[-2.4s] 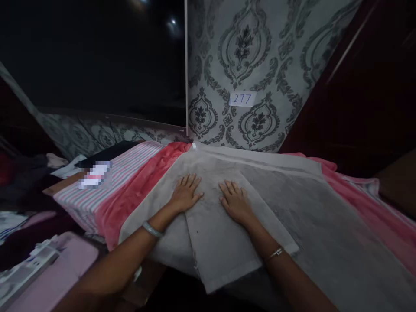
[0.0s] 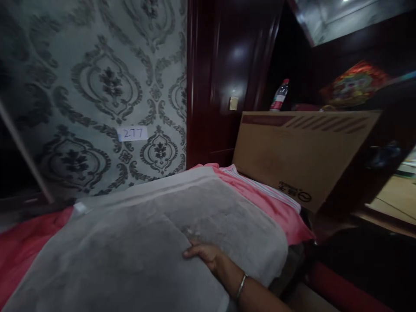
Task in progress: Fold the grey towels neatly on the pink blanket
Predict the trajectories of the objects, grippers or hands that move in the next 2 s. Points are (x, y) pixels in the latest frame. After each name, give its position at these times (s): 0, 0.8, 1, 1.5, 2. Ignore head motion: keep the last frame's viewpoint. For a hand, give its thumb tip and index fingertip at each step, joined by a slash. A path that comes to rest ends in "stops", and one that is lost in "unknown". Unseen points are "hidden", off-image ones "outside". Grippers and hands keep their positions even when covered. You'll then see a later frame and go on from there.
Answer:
small folded grey towel: (133, 273) (249, 247) (336, 263) outside outside
right hand: (187, 263)/(172, 251) (271, 294)/(230, 244) (373, 286)/(304, 227) outside outside

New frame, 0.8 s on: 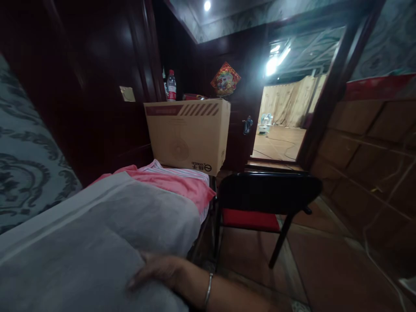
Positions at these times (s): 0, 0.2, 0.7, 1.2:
small folded grey towel: (78, 282) (156, 242) (264, 176) (273, 187)
right hand: (124, 303)/(109, 270) (194, 236)/(175, 210) (299, 167)/(290, 153) (303, 174)/(304, 160)

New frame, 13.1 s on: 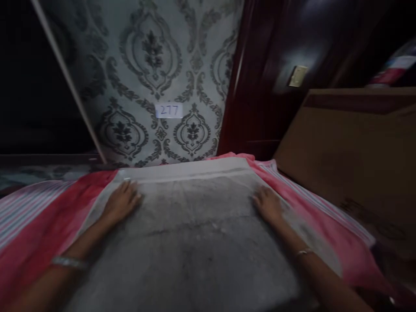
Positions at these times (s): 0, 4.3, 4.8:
large grey towel: (195, 234) (213, 245) (212, 240)
left hand: (142, 196)/(142, 187) outside unknown

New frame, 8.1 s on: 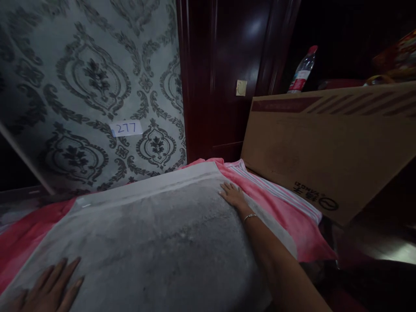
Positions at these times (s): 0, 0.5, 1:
right hand: (220, 192)/(221, 185) (216, 185)/(218, 178) (212, 185)/(216, 179)

